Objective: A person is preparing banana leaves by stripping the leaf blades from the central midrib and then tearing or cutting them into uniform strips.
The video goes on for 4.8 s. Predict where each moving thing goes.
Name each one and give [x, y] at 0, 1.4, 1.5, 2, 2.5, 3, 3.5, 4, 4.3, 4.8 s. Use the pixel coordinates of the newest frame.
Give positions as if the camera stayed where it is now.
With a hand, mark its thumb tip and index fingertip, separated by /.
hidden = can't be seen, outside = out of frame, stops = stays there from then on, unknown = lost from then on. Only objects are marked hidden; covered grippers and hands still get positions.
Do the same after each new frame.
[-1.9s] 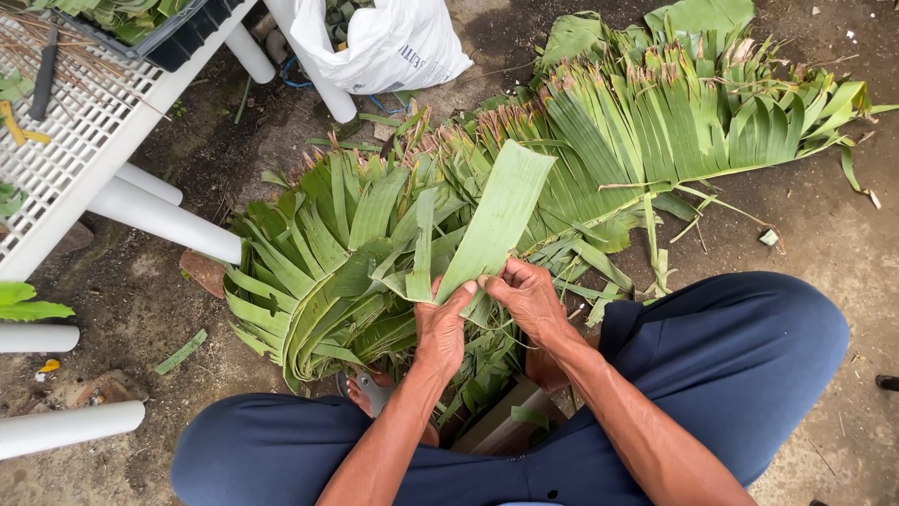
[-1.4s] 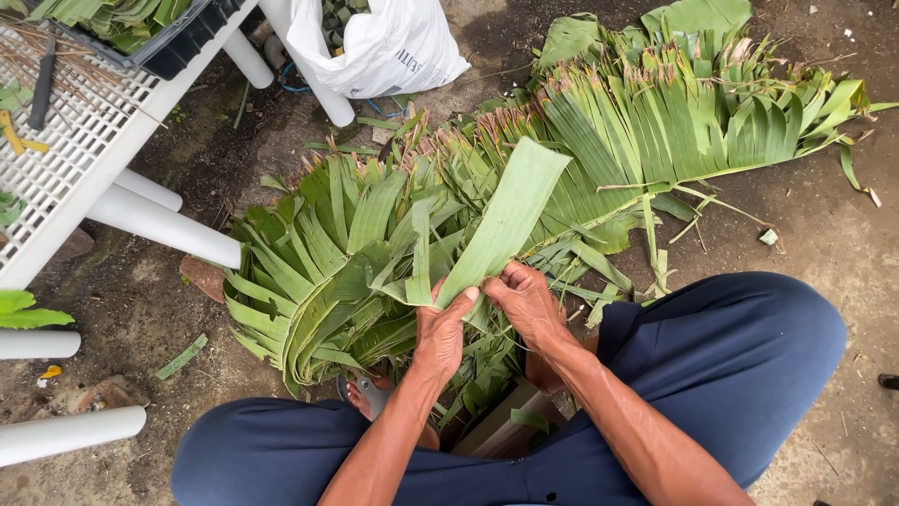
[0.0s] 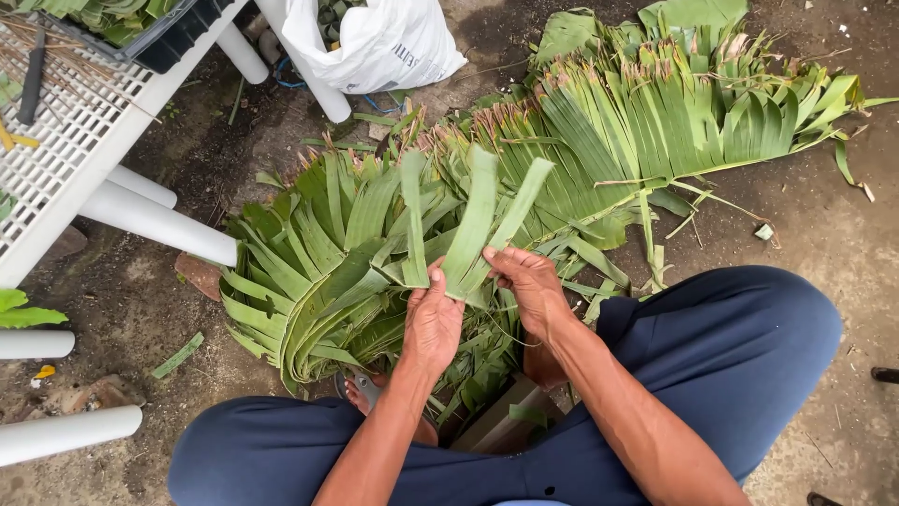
banana leaf section: [466, 236] [422, 233] [416, 239] [440, 232] [456, 237] [468, 240] [468, 241] [447, 260] [438, 243] [410, 249]
bunch of torn banana leaf strips: hidden hidden hidden [544, 226] [498, 211] [500, 214] [499, 213] [621, 166] [550, 219] [564, 212]
left hand: [442, 269]/[446, 253] [436, 269]/[426, 255] [432, 270]/[428, 256] [444, 275]/[435, 258] [453, 279]/[443, 262] [454, 282]/[449, 269] [460, 282]/[454, 269] [460, 285]/[462, 276] [449, 271]/[452, 264] [422, 269]/[429, 259]
right hand: [487, 253]/[490, 260] [492, 248]/[494, 260] [497, 243]/[499, 256] [525, 242]/[527, 237] [472, 271]/[472, 265] [470, 277]/[472, 278] [471, 276]/[474, 282] [559, 193]/[560, 203] [511, 229]/[508, 242] [521, 223]/[522, 229]

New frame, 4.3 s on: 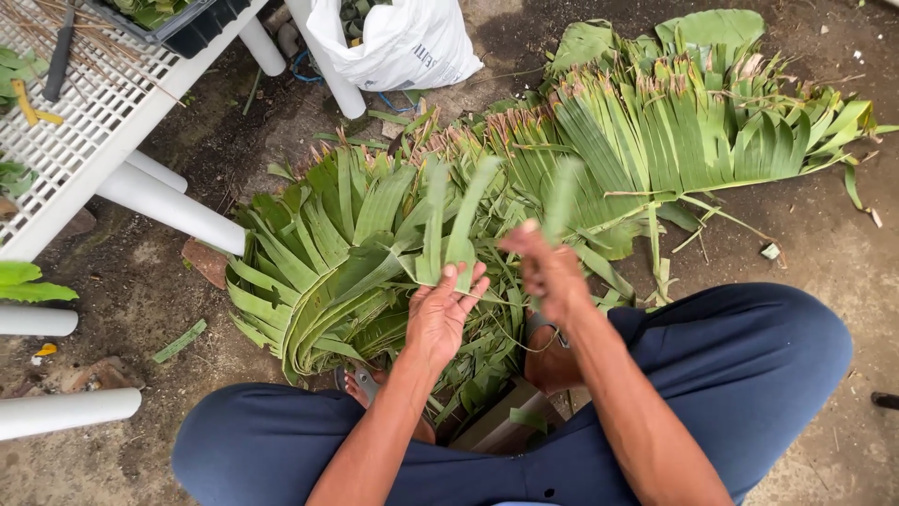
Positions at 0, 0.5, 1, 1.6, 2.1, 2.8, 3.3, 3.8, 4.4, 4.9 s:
banana leaf section: [442, 239] [414, 244] [433, 246] [439, 268] [360, 227] [410, 209] [436, 213] [404, 216] [444, 210] [472, 221]
bunch of torn banana leaf strips: [558, 218] [571, 212] [528, 216] [511, 210] [615, 200] [540, 210] [526, 204] [552, 209] [522, 203] [521, 206]
left hand: [453, 267]/[456, 261] [426, 264]/[433, 254] [448, 273]/[454, 266] [431, 255]/[449, 267] [378, 254]/[377, 234] [417, 252]/[425, 235] [434, 260]/[440, 244] [417, 258]/[430, 244] [436, 271]/[436, 259] [447, 274]/[445, 264]
right hand: [518, 227]/[513, 240] [528, 221]/[528, 227] [500, 249]/[491, 241] [473, 287]/[483, 279] [563, 206]/[566, 203] [501, 246]/[494, 243] [478, 259]/[480, 248] [504, 239]/[509, 242] [479, 260]/[481, 256] [479, 267]/[483, 265]

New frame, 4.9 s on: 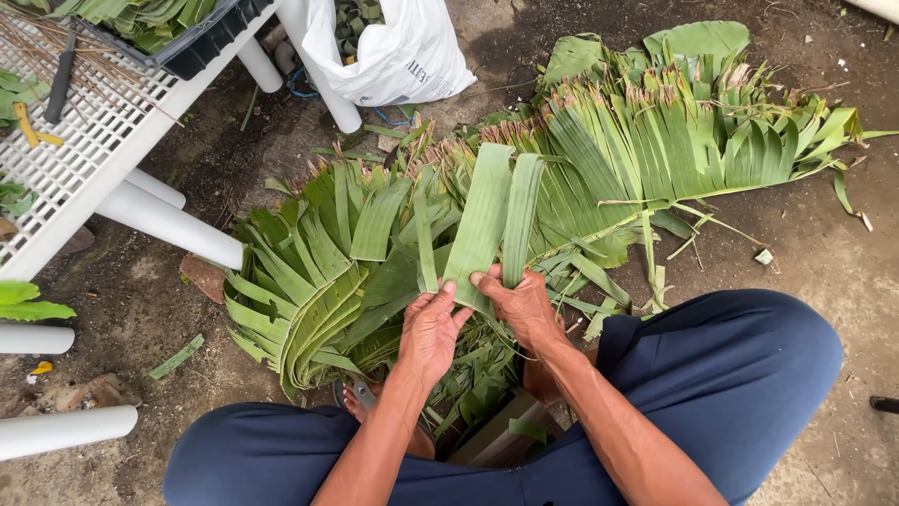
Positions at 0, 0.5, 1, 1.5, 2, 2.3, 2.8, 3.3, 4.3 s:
banana leaf section: [472, 236] [473, 237] [475, 241] [480, 238] [444, 242] [448, 233] [414, 231] [435, 230] [431, 261]
bunch of torn banana leaf strips: [520, 222] [519, 222] [518, 223] [525, 222] [631, 241] [545, 221] [568, 238] [538, 239] [508, 232]
left hand: [448, 287]/[446, 278] [450, 285]/[449, 279] [453, 285]/[452, 280] [461, 287]/[462, 282] [438, 277]/[445, 270] [432, 276]/[437, 268] [424, 274]/[432, 264] [441, 278]/[442, 269] [444, 281]/[449, 279]
right hand: [479, 280]/[483, 279] [479, 282]/[483, 282] [480, 281]/[486, 285] [485, 282]/[489, 287] [588, 220]/[589, 226] [497, 251]/[494, 255] [530, 239]/[539, 249] [504, 259]/[498, 259] [466, 288]/[467, 280]

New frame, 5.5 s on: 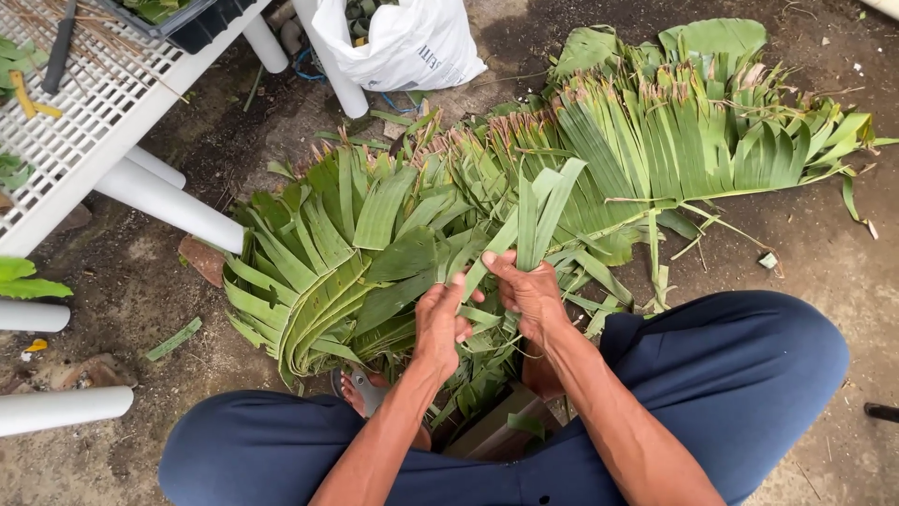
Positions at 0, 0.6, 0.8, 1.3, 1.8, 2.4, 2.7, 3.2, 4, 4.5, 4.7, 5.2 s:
banana leaf section: [428, 264] [427, 260] [420, 261] [435, 264] [453, 207] [452, 243] [443, 241] [472, 255] [454, 261] [410, 243] [397, 236] [428, 230]
bunch of torn banana leaf strips: [537, 225] [553, 222] [547, 220] [535, 226] [588, 220] [540, 237] [608, 228] [517, 256] [551, 227] [575, 220] [611, 207] [532, 223]
left hand: [461, 283]/[468, 279] [466, 275]/[507, 294] [447, 267]/[482, 272] [447, 271]/[445, 254] [436, 262]/[436, 247] [443, 275]/[431, 258] [436, 271]/[422, 250] [457, 286]/[436, 262] [440, 272]/[488, 289] [426, 265]/[436, 261] [417, 260]/[422, 255] [446, 276]/[440, 272]
right hand: [486, 259]/[498, 264] [510, 242]/[526, 250] [499, 251]/[519, 259] [486, 268]/[503, 272] [524, 247]/[539, 258] [477, 296]/[489, 293] [541, 269]/[542, 268] [494, 263]/[478, 269] [507, 264]/[502, 261] [521, 260]/[520, 254] [562, 242]/[564, 238] [501, 272]/[497, 268]

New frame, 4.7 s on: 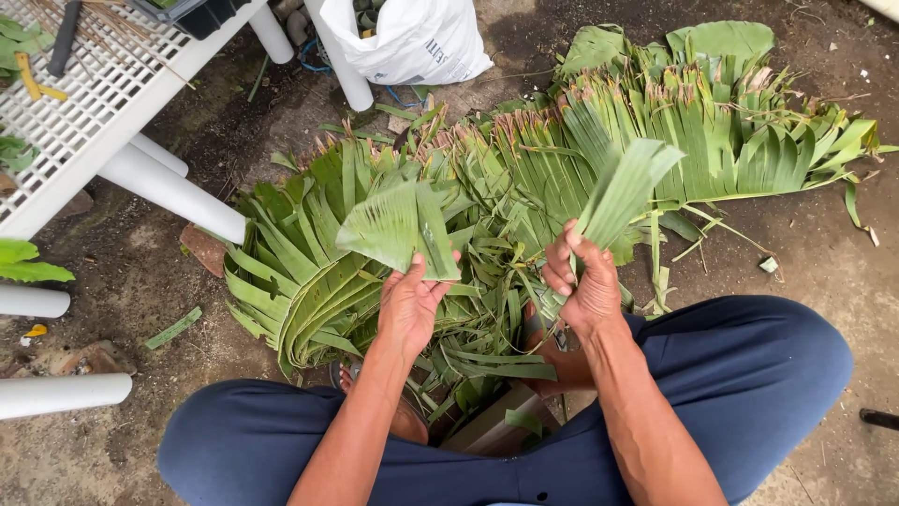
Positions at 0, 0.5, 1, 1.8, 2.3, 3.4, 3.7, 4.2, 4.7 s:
banana leaf section: [400, 229] [431, 224] [454, 236] [393, 224] [448, 225] [447, 233] stops
bunch of torn banana leaf strips: [615, 204] [536, 219] [531, 227] [589, 213] [538, 226] stops
left hand: [420, 254]/[425, 249] [448, 270]/[443, 266] [447, 269]/[430, 252] [396, 251]/[398, 252] [446, 269]/[446, 271] [474, 282]/[450, 254] stops
right hand: [566, 238]/[568, 233] [504, 267]/[500, 263] [479, 275]/[484, 268] [557, 222]/[520, 232] [496, 258]/[497, 278] [494, 276]/[502, 280] stops

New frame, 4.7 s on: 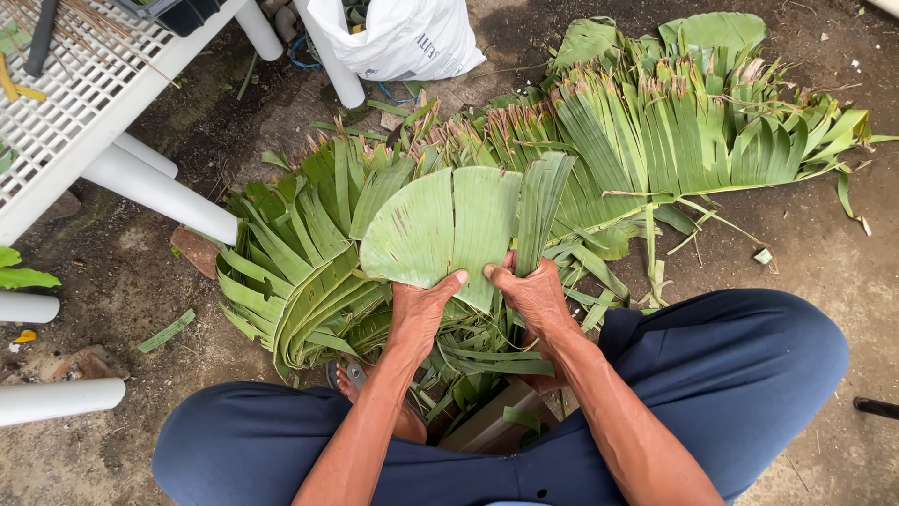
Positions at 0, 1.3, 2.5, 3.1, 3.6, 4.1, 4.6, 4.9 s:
banana leaf section: [441, 229] [423, 236] [388, 247] [422, 251] [422, 244] [423, 247] [421, 243] [427, 247]
bunch of torn banana leaf strips: [539, 218] [534, 237] [574, 223] [541, 218] [538, 219] [538, 220] [532, 220] [539, 217]
left hand: [471, 276]/[440, 245] [461, 275]/[434, 250] [456, 266]/[463, 266] [483, 299]/[475, 291] [466, 280]/[463, 263] stops
right hand: [492, 273]/[501, 278] [514, 242]/[497, 264] [540, 231]/[533, 238] [499, 252]/[504, 263] [492, 266]/[503, 275] [491, 267]/[504, 277] [489, 269]/[498, 275] [490, 262]/[501, 269]

